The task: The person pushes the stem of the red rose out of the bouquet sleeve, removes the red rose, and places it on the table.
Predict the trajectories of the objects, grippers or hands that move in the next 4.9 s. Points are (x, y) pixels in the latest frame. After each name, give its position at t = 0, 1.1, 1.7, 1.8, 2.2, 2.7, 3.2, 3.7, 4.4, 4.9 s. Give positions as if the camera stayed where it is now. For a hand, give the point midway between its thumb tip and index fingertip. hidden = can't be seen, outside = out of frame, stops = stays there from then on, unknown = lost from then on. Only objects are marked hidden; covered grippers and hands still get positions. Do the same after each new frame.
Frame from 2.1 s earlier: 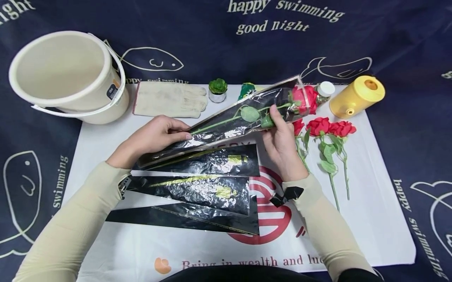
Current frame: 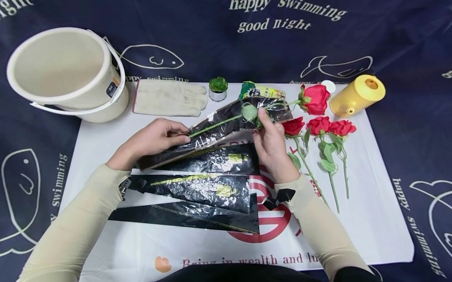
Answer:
red rose with green stem: (260, 112) (258, 115) (248, 109) (249, 110) (252, 112) (255, 113) (275, 107) (325, 102) (309, 148) (292, 175)
black plastic bouquet sleeve: (217, 132) (217, 130) (212, 129) (213, 131) (212, 131) (211, 134) (206, 138) (182, 145) (173, 144) (174, 145)
left hand: (193, 138) (199, 137) (197, 135) (197, 136) (194, 139) (196, 143) (192, 147) (172, 150) stops
right hand: (265, 106) (262, 108) (284, 105) (282, 105) (283, 102) (288, 100) (306, 92) (361, 85) (316, 123) (292, 149)

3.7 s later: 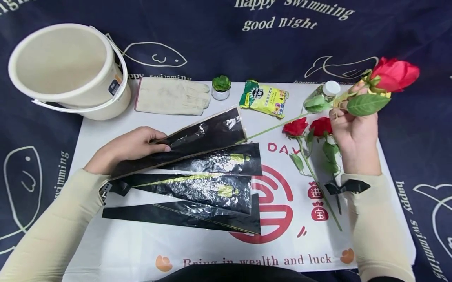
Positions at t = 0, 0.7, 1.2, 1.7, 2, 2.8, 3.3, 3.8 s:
red rose with green stem: (331, 103) (314, 150) (295, 177) (289, 174) (298, 171) (298, 175) stops
black plastic bouquet sleeve: (185, 144) (175, 143) (176, 145) (178, 146) (179, 146) (188, 148) (205, 140) hidden
left hand: (174, 150) (171, 146) (173, 148) (176, 149) (177, 149) (184, 151) (184, 136) unknown
right hand: (368, 86) (321, 124) (295, 149) (292, 148) (290, 145) (273, 134) (269, 123) unknown

